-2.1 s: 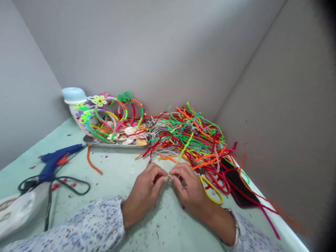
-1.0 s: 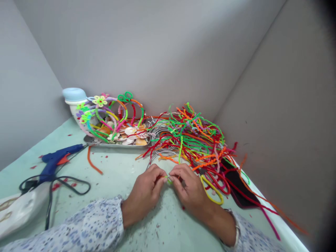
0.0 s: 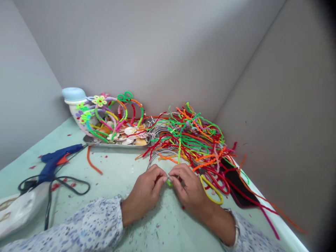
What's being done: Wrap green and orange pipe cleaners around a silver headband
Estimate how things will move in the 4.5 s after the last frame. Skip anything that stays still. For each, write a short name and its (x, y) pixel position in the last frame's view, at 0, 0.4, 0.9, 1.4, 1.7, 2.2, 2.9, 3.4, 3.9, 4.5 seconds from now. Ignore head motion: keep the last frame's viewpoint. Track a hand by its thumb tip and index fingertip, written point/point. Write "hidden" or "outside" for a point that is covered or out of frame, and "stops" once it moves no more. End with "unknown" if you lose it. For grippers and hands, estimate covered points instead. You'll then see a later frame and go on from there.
silver headband with orange-wrapped end: (164, 154) (168, 148) (168, 146) (169, 147) (167, 146) (171, 148) stops
lime green pipe cleaner: (180, 154) (175, 152) (174, 158) (177, 163) (182, 162) (179, 157) (195, 166) (199, 172) (199, 172) (202, 177)
left hand: (165, 177)/(167, 183) (162, 170)/(163, 175) (158, 166)/(161, 169) (155, 164)/(158, 165) (155, 163)/(156, 164) (157, 166)/(159, 165) (167, 175)/(168, 180) (167, 176)/(169, 181) (166, 173)/(165, 184) (172, 181)/(171, 190)
right hand: (173, 177)/(169, 176) (177, 174)/(175, 169) (172, 180)/(169, 177) (169, 186)/(168, 182) (176, 184)/(170, 180) (170, 180)/(165, 167) (171, 179)/(172, 178) (172, 180)/(172, 181) (174, 182)/(171, 181) (178, 170)/(182, 181)

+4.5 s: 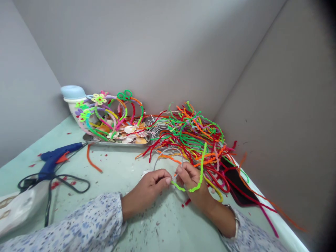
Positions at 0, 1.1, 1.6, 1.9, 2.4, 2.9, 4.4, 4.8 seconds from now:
silver headband with orange-wrapped end: (170, 148) (167, 145) (167, 145) (166, 145) (166, 145) (166, 145) (167, 140) (168, 140)
lime green pipe cleaner: (202, 175) (199, 176) (196, 171) (200, 180) (199, 185) (199, 179) (191, 162) (192, 160)
left hand: (172, 179)/(171, 188) (173, 182)/(171, 190) (174, 182)/(173, 186) (174, 183)/(171, 189) (174, 183)/(170, 191) (174, 180)/(171, 187) (167, 177)/(164, 181) (168, 177)/(164, 180)
right hand: (178, 169)/(182, 179) (177, 170)/(179, 180) (178, 170)/(180, 181) (178, 170)/(178, 181) (177, 171)/(178, 181) (179, 170)/(179, 181) (175, 168)/(175, 177) (176, 169)/(176, 178)

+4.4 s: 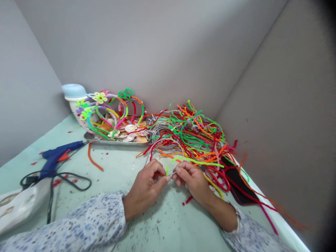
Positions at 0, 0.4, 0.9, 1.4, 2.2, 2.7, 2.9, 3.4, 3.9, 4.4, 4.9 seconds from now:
lime green pipe cleaner: (192, 160) (193, 159) (189, 155) (189, 154) (189, 153) (188, 151) (188, 151) (185, 151) (185, 151) (189, 148) (184, 150)
left hand: (168, 176)/(164, 179) (168, 176)/(165, 179) (168, 175)/(163, 180) (169, 175)/(164, 179) (165, 175)/(166, 175) (166, 172)/(168, 174) (165, 172)/(168, 173) (165, 171)/(170, 168) (165, 170)/(170, 166) (165, 170)/(170, 168) (165, 171)/(169, 171)

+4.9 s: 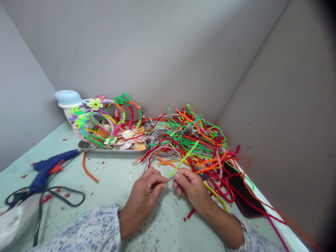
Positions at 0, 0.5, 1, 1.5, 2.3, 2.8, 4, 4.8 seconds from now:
silver headband with orange-wrapped end: (166, 147) (166, 148) (166, 148) (165, 148) (166, 150) (166, 151) (215, 192) (187, 175)
lime green pipe cleaner: (184, 160) (184, 160) (182, 161) (181, 161) (181, 158) (180, 161) (184, 165) (173, 164)
left hand: (164, 183)/(168, 183) (165, 183)/(169, 183) (165, 185)/(166, 188) (165, 186)/(167, 190) (167, 187)/(171, 191) (166, 188)/(169, 193) (170, 184)/(169, 181) (167, 181)/(163, 187)
right hand: (174, 173)/(176, 185) (175, 173)/(176, 184) (175, 173)/(176, 184) (175, 174)/(176, 185) (175, 173)/(176, 185) (175, 176)/(177, 187) (178, 169)/(177, 177) (179, 167)/(178, 172)

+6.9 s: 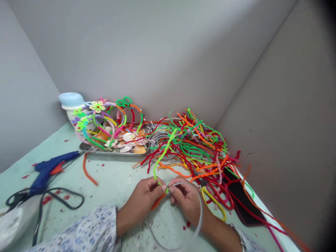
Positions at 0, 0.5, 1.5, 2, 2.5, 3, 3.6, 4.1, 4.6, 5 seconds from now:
silver headband with orange-wrapped end: (201, 211) (209, 219) (215, 223) (209, 218) (203, 217) (204, 218) (203, 219) (203, 219) (203, 221) (200, 223)
lime green pipe cleaner: (163, 154) (164, 154) (163, 152) (169, 152) (178, 152) (179, 152) (176, 150) (176, 149) (172, 151) (175, 157)
left hand: (168, 186)/(166, 194) (169, 187)/(167, 196) (173, 187)/(171, 200) (171, 193)/(168, 196) (165, 187)/(167, 188) (165, 188)/(171, 184) (165, 188)/(172, 186) (165, 188)/(169, 184) (166, 188)/(171, 185) (165, 189)/(170, 189)
right hand: (169, 185)/(168, 189) (170, 188)/(169, 194) (172, 186)/(171, 192) (172, 183)/(172, 189) (174, 185)/(171, 184) (176, 183)/(173, 186) (177, 186)/(173, 188) (177, 185)/(174, 187) (178, 186)/(174, 188) (176, 187)/(173, 189)

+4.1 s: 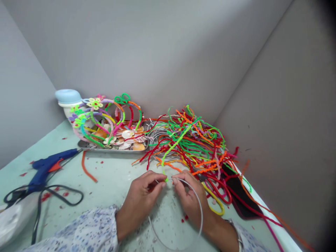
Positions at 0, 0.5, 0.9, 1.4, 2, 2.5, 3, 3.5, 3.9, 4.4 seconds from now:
silver headband with orange-wrapped end: (202, 213) (202, 215) (199, 216) (198, 216) (197, 218) (200, 220) (197, 220) (184, 212) (149, 198) (149, 195)
lime green pipe cleaner: (174, 146) (171, 147) (174, 153) (172, 152) (177, 160) (178, 160) (179, 160) (177, 162) (181, 163) (185, 162)
left hand: (164, 183)/(168, 180) (165, 184)/(170, 181) (164, 184)/(169, 185) (165, 185)/(166, 183) (165, 187)/(167, 190) (165, 188)/(166, 190) (164, 188)/(166, 192) (161, 180)/(161, 183) (162, 177)/(162, 178) (167, 180)/(165, 184)
right hand: (176, 180)/(173, 182) (176, 181)/(173, 183) (175, 183)/(172, 185) (175, 183)/(172, 185) (174, 184)/(170, 186) (175, 185)/(169, 187) (174, 186)/(169, 187) (175, 186)/(172, 183) (169, 185)/(163, 178) (172, 184)/(169, 186)

